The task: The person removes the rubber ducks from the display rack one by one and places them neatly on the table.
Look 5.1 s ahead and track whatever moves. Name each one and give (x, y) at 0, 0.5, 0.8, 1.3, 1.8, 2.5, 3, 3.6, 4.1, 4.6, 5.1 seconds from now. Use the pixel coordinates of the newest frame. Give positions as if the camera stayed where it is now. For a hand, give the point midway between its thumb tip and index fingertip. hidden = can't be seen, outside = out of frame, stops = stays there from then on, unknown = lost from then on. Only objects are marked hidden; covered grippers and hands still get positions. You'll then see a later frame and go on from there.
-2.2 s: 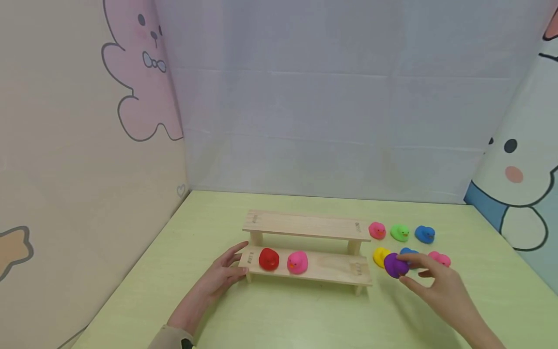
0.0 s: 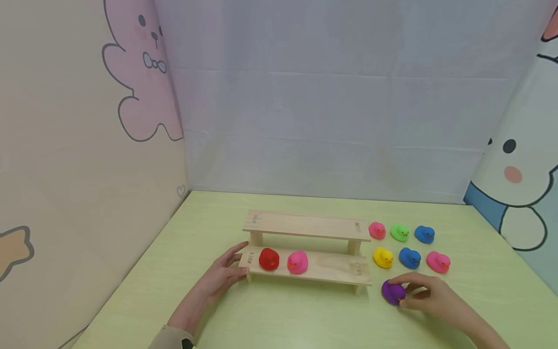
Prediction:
pink rubber duck: (297, 263) (297, 263) (297, 263) (297, 263) (297, 263) (297, 263) (297, 263) (296, 263) (296, 263) (304, 261) (320, 255)
right hand: (393, 291) (391, 291) (391, 289) (382, 269) (355, 251) (316, 250) (297, 256) (290, 262) (292, 264) (302, 261) (321, 254)

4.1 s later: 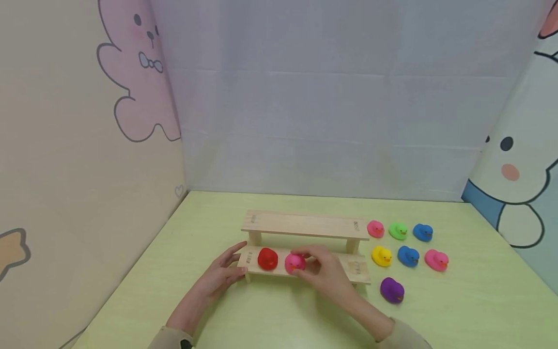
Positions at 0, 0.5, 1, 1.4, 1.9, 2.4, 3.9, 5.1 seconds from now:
pink rubber duck: (295, 263) (303, 261) (319, 255) (336, 250) (354, 250) (380, 254) (419, 272) (423, 291)
right hand: (291, 263) (300, 260) (320, 254) (337, 249) (356, 250) (379, 252) (420, 273) (422, 293)

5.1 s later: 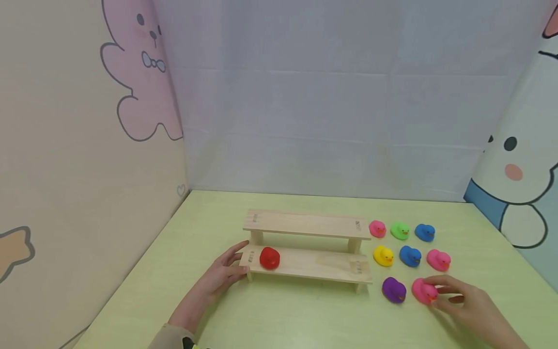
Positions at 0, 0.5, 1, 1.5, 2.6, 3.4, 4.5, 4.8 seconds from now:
right hand: (424, 292) (424, 294) (424, 294) (424, 292) (366, 249) (293, 251) (267, 258) (270, 258)

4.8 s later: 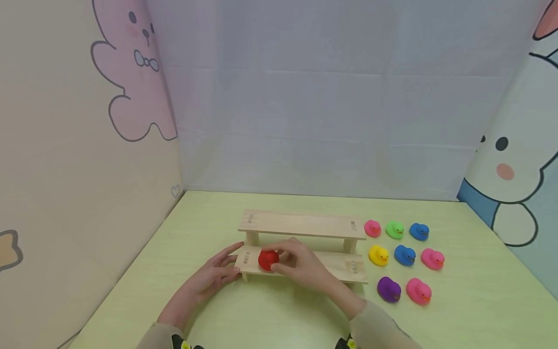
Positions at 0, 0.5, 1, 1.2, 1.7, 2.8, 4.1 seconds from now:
red rubber duck: (269, 259) (290, 253) (331, 250) (351, 252) (401, 256) (446, 283) (448, 294)
right hand: (266, 259) (290, 253) (334, 252) (355, 253) (404, 260) (449, 288) (449, 296)

